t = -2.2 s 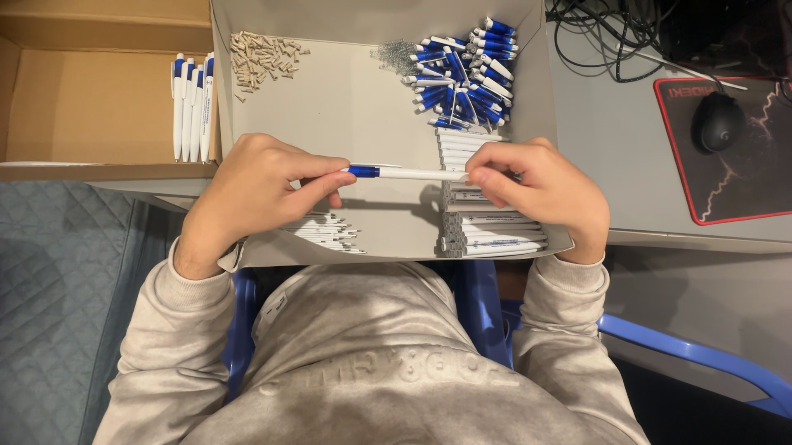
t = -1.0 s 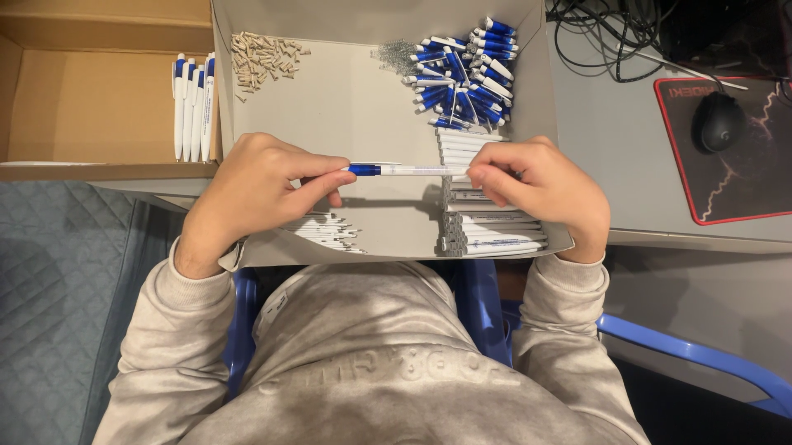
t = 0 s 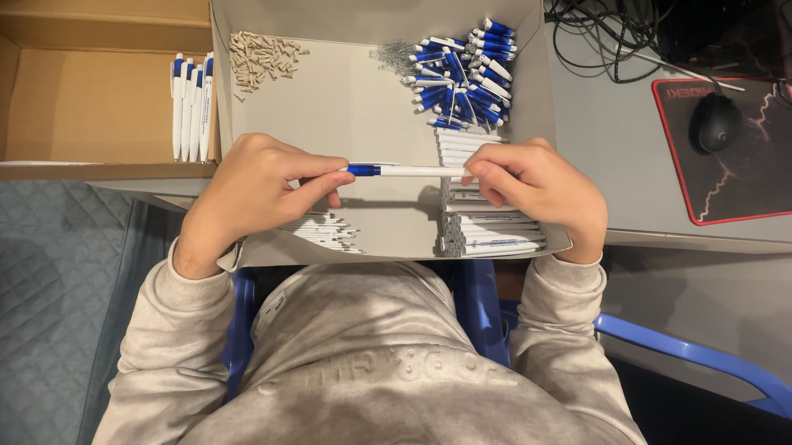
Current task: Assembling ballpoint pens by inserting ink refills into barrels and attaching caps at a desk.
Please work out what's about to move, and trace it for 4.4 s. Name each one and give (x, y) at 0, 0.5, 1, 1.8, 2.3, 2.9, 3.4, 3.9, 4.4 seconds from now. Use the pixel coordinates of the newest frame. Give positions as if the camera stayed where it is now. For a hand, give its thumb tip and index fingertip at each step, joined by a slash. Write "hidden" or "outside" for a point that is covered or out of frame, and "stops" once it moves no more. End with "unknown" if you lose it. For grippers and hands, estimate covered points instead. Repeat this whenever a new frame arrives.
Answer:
blue pen cap with white clip: (363, 169) (362, 169) (363, 168) (365, 169) (362, 159) (341, 124) (362, 166) (385, 173) (366, 156)
white pen barrel: (427, 171) (428, 169) (429, 169) (430, 170) (434, 163) (437, 154) stops
small beige pen plunger: hidden hidden hidden hidden hidden (378, 143) (379, 149) (381, 153) (360, 142)
left hand: (337, 176)/(362, 171) (336, 175)/(361, 170) (335, 175)/(360, 170) (335, 175)/(360, 173) (334, 165)/(352, 174) (319, 135)/(338, 128) (341, 165)/(349, 163) (361, 170)/(368, 169) (345, 157)/(346, 151)
right hand: (473, 163)/(470, 187) (475, 167)/(460, 175) (473, 171)/(458, 172) (474, 164)/(465, 182) (479, 167)/(467, 169) (482, 162)/(468, 166) (483, 166)/(478, 165) stops

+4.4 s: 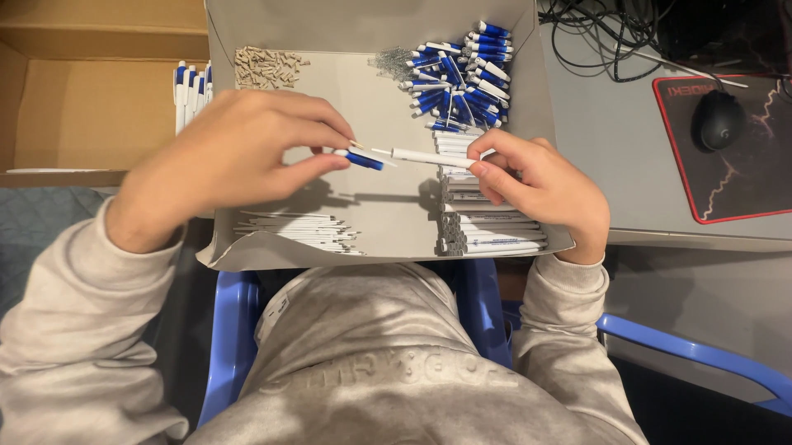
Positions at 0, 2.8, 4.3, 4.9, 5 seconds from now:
white pen barrel: (437, 158) (506, 120) (475, 200) (487, 195) (488, 194)
thin white ink refill: hidden hidden (432, 206) (408, 203) (405, 203)
left hand: (342, 160)/(344, 154) (447, 79)/(466, 64) (395, 216)/(357, 219) (363, 209)/(323, 215) (359, 209)/(321, 214)
right hand: (478, 166)/(475, 166) (539, 150)/(533, 159) (465, 204)/(452, 201) (484, 199)/(472, 191) (485, 200)/(473, 190)

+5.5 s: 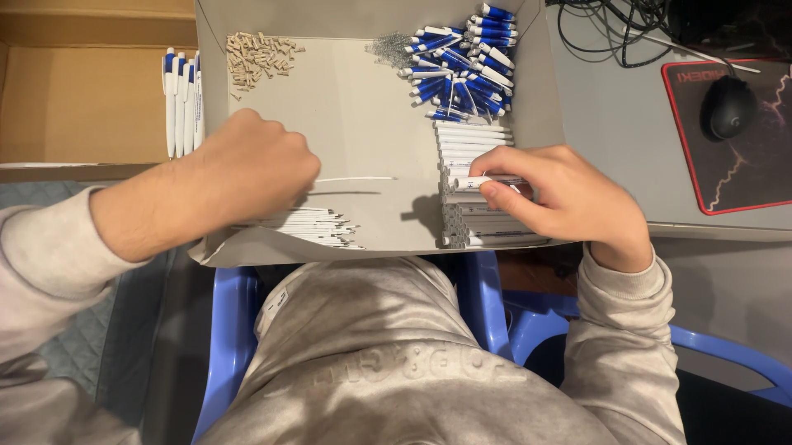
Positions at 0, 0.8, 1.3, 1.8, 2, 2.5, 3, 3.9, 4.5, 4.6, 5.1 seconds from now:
white pen barrel: (490, 184) (492, 182) (491, 181) (467, 177) (465, 174) (461, 165) (482, 170) hidden hidden hidden hidden
thin white ink refill: (353, 178) (304, 201) hidden hidden hidden hidden (286, 190) stops
left hand: (291, 178)/(278, 182) (286, 185)/(281, 191) (294, 193)/(303, 203) (416, 199)/(416, 193) (420, 187)/(398, 207) (407, 176)/(410, 185) (354, 55)/(354, 61) (361, 20)/(350, 29) (454, 197)/(384, 194) (453, 314)/(299, 307) (104, 144)/(36, 174)
right hand: (488, 183)/(473, 181) (488, 182)/(469, 180) (488, 182)/(466, 177) (459, 186)/(444, 172) (454, 185)/(450, 163) (454, 174)/(449, 158) (476, 173)/(477, 170) (493, 236)/(489, 225) (485, 231)/(495, 221) (479, 218)/(484, 206) (468, 175)/(464, 171)

